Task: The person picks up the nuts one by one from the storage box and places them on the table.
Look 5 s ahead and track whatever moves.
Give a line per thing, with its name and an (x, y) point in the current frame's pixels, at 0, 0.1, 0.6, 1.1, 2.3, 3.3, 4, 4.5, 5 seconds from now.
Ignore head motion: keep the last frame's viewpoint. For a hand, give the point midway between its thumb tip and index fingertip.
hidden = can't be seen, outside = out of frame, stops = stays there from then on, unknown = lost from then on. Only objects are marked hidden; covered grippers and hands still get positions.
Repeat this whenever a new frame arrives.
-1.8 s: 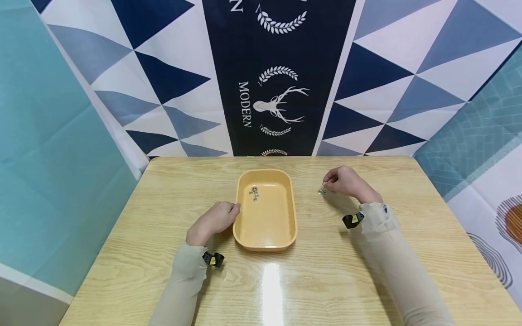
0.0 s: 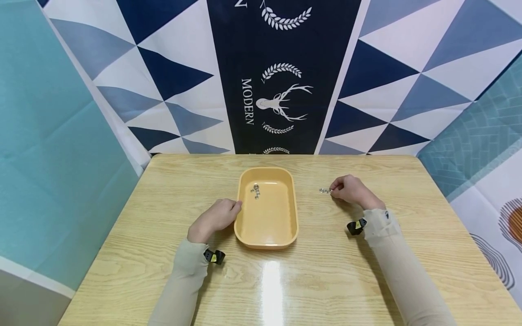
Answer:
right hand: (340, 192) (340, 192) (341, 190) (335, 178) (296, 167) (269, 173) (266, 183) (265, 186) (264, 190)

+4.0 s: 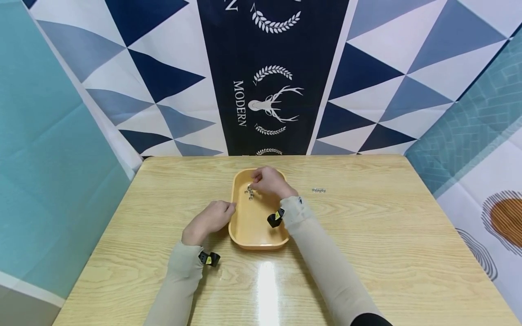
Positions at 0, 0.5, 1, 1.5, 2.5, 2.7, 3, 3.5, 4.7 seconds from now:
large silver hex nut: (250, 187) (250, 187) (250, 189) (250, 190) (249, 192) (253, 191) (259, 188) (268, 181) (309, 175)
right hand: (259, 183) (258, 187) (258, 191) (257, 194) (259, 196) (263, 195) (268, 191) (278, 183) (319, 178)

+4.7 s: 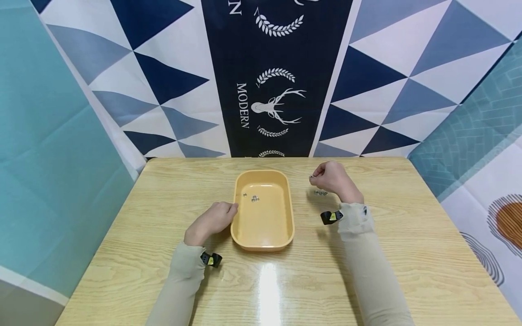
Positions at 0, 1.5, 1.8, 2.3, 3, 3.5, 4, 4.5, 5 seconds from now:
large silver hex nut: (312, 177) (324, 187) (327, 189) (329, 191) stops
right hand: (321, 180) (333, 191) (335, 193) (338, 194) (339, 194) (339, 194) (339, 195) (339, 194) (340, 187)

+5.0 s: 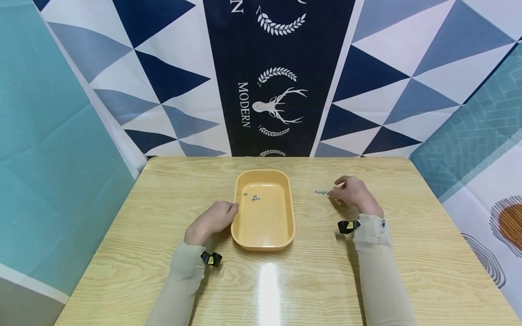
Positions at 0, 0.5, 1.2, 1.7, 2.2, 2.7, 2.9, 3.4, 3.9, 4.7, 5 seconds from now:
right hand: (341, 187) (339, 166) (315, 159) (308, 160) (303, 163) (295, 166) (292, 166) (280, 168) (269, 177) (264, 193) (263, 197)

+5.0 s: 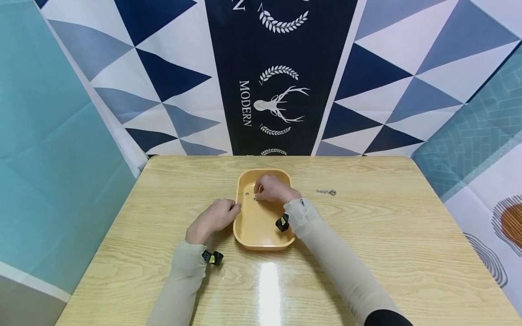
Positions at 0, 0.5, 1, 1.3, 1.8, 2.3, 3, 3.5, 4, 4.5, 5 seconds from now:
small silver hex nut: (257, 196) (257, 196) (258, 196) (258, 196) (262, 192) (264, 185) (273, 182) (274, 183) (277, 183) (288, 181) (305, 178)
right hand: (265, 196) (266, 198) (265, 199) (266, 199) (272, 193) (273, 186) (281, 183) (283, 183) (287, 184) (297, 182) (314, 180)

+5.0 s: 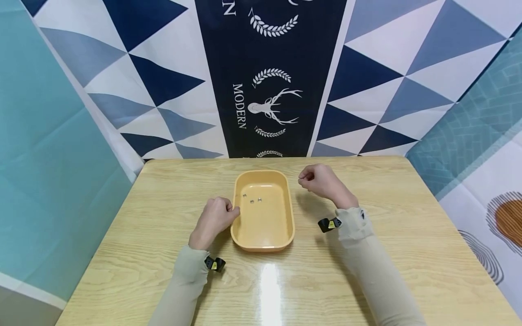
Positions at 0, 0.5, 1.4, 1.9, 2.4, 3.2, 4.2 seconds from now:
small silver hex nut: (299, 179) (315, 179) (331, 190) (332, 192) stops
right hand: (309, 181) (324, 180) (340, 189) (341, 192) (341, 193) stops

